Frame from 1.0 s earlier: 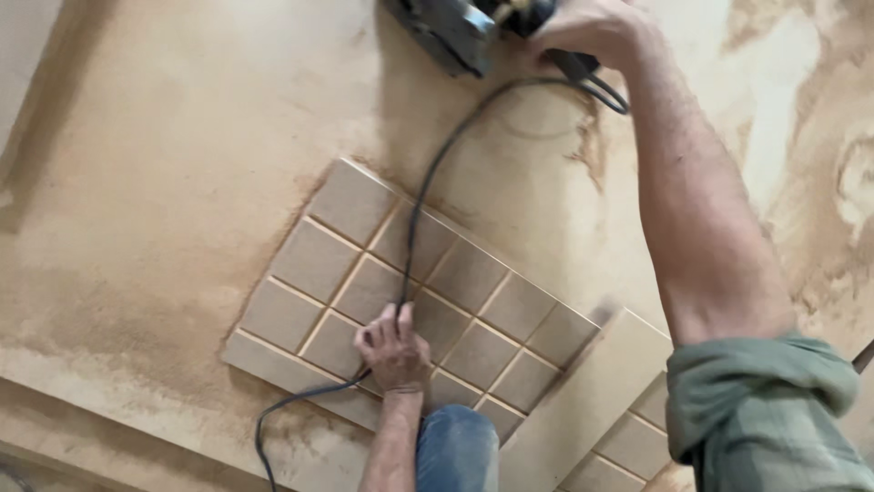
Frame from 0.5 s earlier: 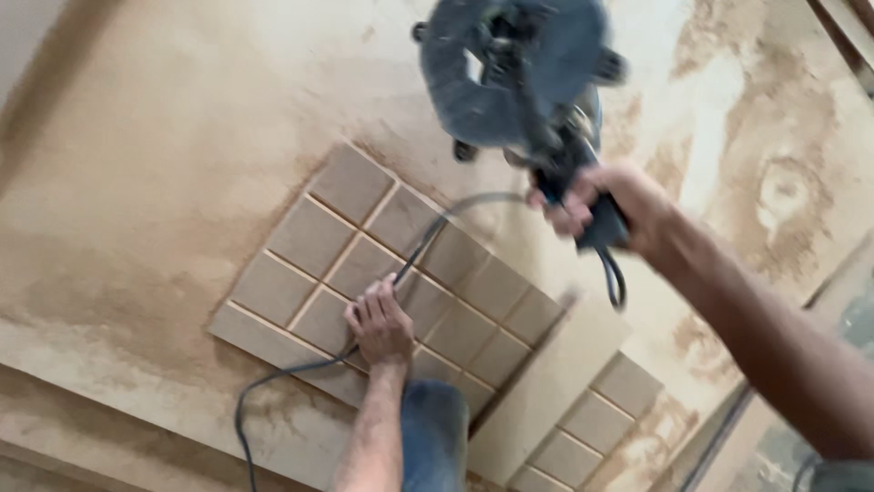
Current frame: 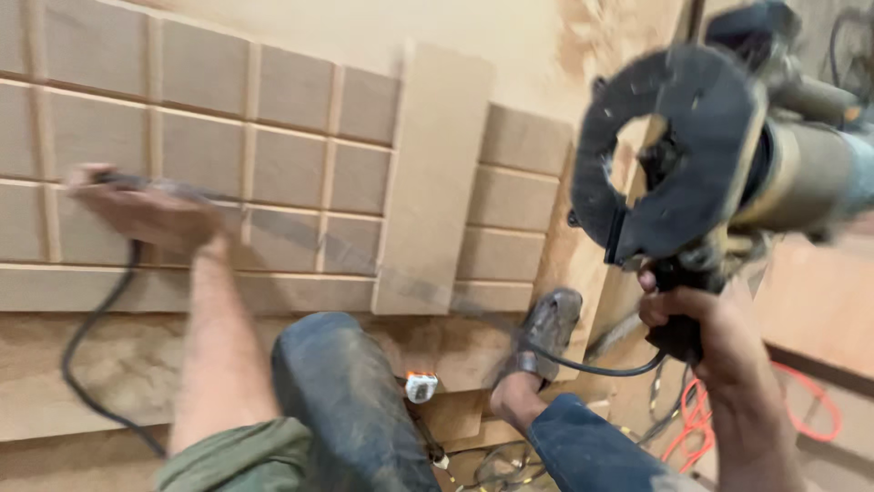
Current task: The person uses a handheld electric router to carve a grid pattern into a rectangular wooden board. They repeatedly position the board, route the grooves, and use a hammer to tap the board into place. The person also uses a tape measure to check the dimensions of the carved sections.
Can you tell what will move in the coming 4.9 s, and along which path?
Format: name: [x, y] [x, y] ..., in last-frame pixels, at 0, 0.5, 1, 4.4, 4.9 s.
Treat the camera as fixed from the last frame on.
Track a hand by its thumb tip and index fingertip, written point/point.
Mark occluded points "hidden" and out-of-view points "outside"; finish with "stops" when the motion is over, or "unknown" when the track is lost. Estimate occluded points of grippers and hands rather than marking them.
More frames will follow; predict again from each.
blue and black electric router: [744, 164] [702, 311] [570, 322] hidden hidden
black power cord: [300, 239] [324, 446] [477, 399] stops
left hand: [138, 180]/[124, 167] outside [524, 263]/[506, 234] unknown
right hand: [657, 300]/[655, 261] [627, 374]/[636, 374] [586, 345]/[595, 330] unknown

